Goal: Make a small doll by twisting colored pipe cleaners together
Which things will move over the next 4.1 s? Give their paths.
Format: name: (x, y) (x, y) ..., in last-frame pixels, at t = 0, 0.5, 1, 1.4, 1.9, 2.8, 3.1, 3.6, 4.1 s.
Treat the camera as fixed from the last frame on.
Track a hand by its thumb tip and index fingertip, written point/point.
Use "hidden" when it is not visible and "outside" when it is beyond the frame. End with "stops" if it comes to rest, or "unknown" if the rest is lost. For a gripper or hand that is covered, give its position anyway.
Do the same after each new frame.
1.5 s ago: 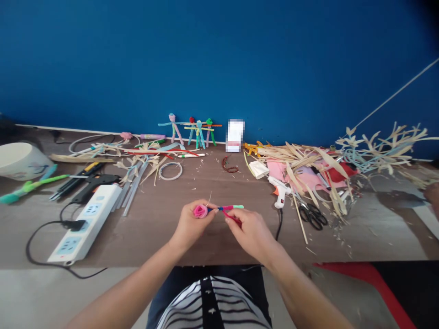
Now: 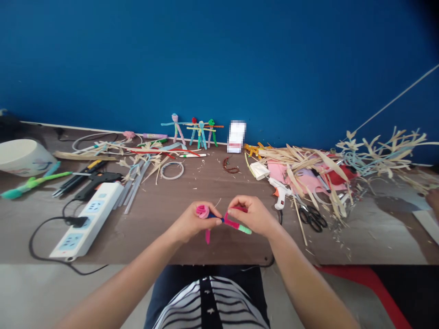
pink pipe cleaner doll: (212, 215) (211, 208) (214, 213) (208, 206) (211, 206) (211, 206) (213, 208) (214, 211) (213, 206)
left hand: (222, 221)/(220, 219) (219, 209)/(216, 207) (219, 218)/(218, 218) (218, 208)/(214, 207) (218, 208)/(216, 207) (217, 208)/(215, 206) (220, 211)/(218, 210) (224, 217)/(220, 215) (219, 208)/(217, 207)
right hand: (229, 212)/(229, 214) (219, 215)/(216, 222) (228, 217)/(227, 220) (221, 209)/(221, 215) (225, 216)/(224, 225) (218, 217)/(214, 223) (228, 216)/(226, 223) (226, 207)/(229, 210) (223, 220)/(221, 225)

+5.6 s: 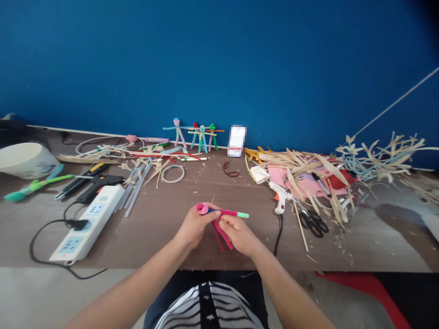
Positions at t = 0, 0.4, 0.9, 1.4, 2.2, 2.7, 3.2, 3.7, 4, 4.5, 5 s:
pink pipe cleaner doll: (212, 211) (212, 211) (212, 215) (213, 214) (214, 217) (210, 215) (215, 215) (215, 226) (213, 219) (212, 214) (214, 214)
left hand: (221, 213)/(220, 211) (221, 213)/(220, 207) (221, 219)/(221, 212) (220, 216)/(220, 216) (220, 221)/(220, 222) (220, 216)/(218, 216) (219, 216)/(223, 216) (224, 231)/(224, 230) (222, 222)/(219, 220) (218, 215)/(215, 213) (221, 215)/(221, 215)
right hand: (219, 221)/(223, 232) (220, 215)/(220, 221) (225, 222)/(230, 228) (222, 218)/(227, 226) (229, 218)/(228, 225) (223, 215)/(224, 223) (224, 222)/(224, 233) (223, 220)/(228, 225) (223, 214)/(223, 217) (221, 217)/(219, 220) (222, 218)/(222, 220)

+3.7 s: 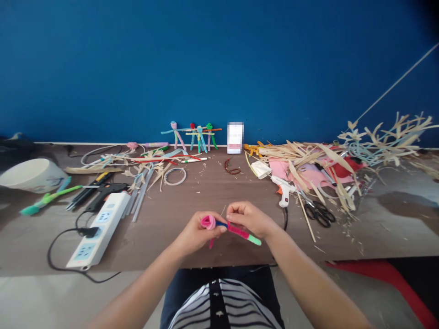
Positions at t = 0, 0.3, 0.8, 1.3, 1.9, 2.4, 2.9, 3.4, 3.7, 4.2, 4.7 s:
pink pipe cleaner doll: (217, 224) (216, 217) (214, 213) (216, 212) (215, 213) (216, 211) (220, 216) (216, 211) (217, 211) (211, 209) (183, 192)
left hand: (227, 228)/(227, 227) (224, 219)/(221, 217) (220, 213)/(218, 211) (223, 213)/(223, 213) (220, 209)/(220, 215) (221, 211)/(222, 217) (223, 220)/(221, 229) (220, 215)/(221, 222) (223, 214)/(221, 221) (216, 210)/(215, 216) (181, 188)/(185, 192)
right hand: (225, 217)/(230, 222) (224, 211)/(226, 215) (223, 215)/(222, 218) (224, 216)/(224, 218) (228, 215)/(224, 211) (227, 214)/(225, 212) (230, 216)/(229, 217) (226, 215)/(227, 217) (227, 216)/(227, 216) (224, 215)/(223, 211) (228, 194)/(226, 197)

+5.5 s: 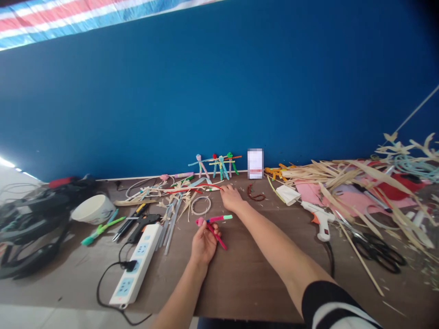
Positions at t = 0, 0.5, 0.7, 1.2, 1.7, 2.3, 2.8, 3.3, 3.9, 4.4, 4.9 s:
pink pipe cleaner doll: (208, 222) (209, 222) (213, 223) (216, 224) (217, 224) (243, 234) (235, 229) (244, 241) (248, 246) (246, 246) (225, 238)
red pipe cleaner: (193, 188) (212, 193) (224, 200) (222, 200) (240, 206) (283, 208) (285, 243) (311, 256) (311, 252) (301, 238) (218, 191)
long cream strip: hidden (203, 192) (217, 198) (222, 202) (238, 225) (234, 219) (224, 213) stops
left hand: (207, 220)/(210, 224) (210, 221)/(213, 225) (216, 223)/(218, 226) (214, 222)/(222, 227) (220, 228)/(223, 231) (244, 234)/(248, 236) (237, 231)/(239, 230) (253, 248)/(252, 246) (256, 252)/(253, 255) (254, 251)/(250, 255) (229, 240)/(225, 244)
right hand: (224, 196)/(220, 193) (245, 214)/(239, 207) (268, 240)/(259, 231) (243, 217)/(244, 216) (283, 226)/(276, 222) (297, 256)/(287, 240) (289, 250)/(275, 242) (262, 243)/(259, 246) (260, 245)/(259, 246) (262, 244)/(258, 237) (322, 226)/(329, 226)

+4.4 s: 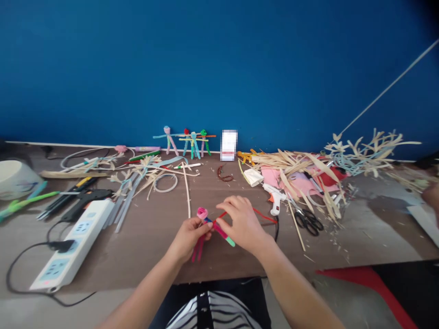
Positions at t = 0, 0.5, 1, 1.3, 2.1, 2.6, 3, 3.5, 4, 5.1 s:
pink pipe cleaner doll: (207, 220) (188, 213) (199, 212) (200, 215) (201, 216) (201, 217) (202, 217) (204, 219) stops
red pipe cleaner: (257, 210) (184, 166) (209, 183) (218, 184) (224, 186) (232, 183) (244, 195) (249, 201) stops
white hot glue gun: (276, 195) (275, 194) (276, 198) (244, 207) (242, 207) (241, 208) (242, 208) (243, 211) stops
left hand: (214, 224)/(210, 228) (191, 215)/(187, 218) (204, 213)/(202, 217) (207, 217)/(205, 221) (207, 219)/(206, 222) (208, 220)/(206, 223) (208, 221)/(208, 224) stops
right hand: (223, 217)/(220, 211) (276, 204)/(281, 204) (274, 212)/(275, 206) (254, 223)/(254, 211) (252, 225)/(251, 212) (252, 227)/(250, 215) (254, 226)/(250, 214) (257, 228)/(251, 215) (257, 227)/(251, 217) (248, 225)/(252, 222)

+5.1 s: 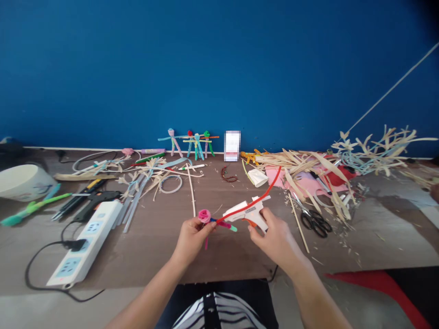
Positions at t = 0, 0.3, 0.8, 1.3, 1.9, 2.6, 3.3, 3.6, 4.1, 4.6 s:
pink pipe cleaner doll: (212, 220) (212, 220) (212, 220) (204, 211) (201, 212) (212, 224) (214, 225) (214, 227) (213, 231) (204, 216)
red pipe cleaner: (254, 203) (254, 202) (254, 202) (234, 192) (228, 185) (245, 198) (243, 197) (241, 197) (236, 203) (249, 220)
white hot glue gun: (250, 212) (249, 211) (250, 211) (264, 202) (275, 194) stops
left hand: (216, 223)/(215, 227) (216, 223)/(215, 227) (216, 223)/(214, 227) (211, 215)/(208, 217) (207, 216)/(205, 219) (220, 229)/(217, 232) (222, 232)/(218, 233) (222, 233)/(217, 235) (221, 235)/(218, 233) (214, 218)/(210, 219)
right hand: (253, 226)/(257, 223) (250, 226)/(256, 221) (250, 226)/(256, 222) (263, 217)/(267, 214) (278, 199)/(279, 200) (222, 223)/(222, 227) (224, 226)/(223, 229) (224, 227)/(223, 229) (225, 226)/(223, 224) (219, 220)/(217, 225)

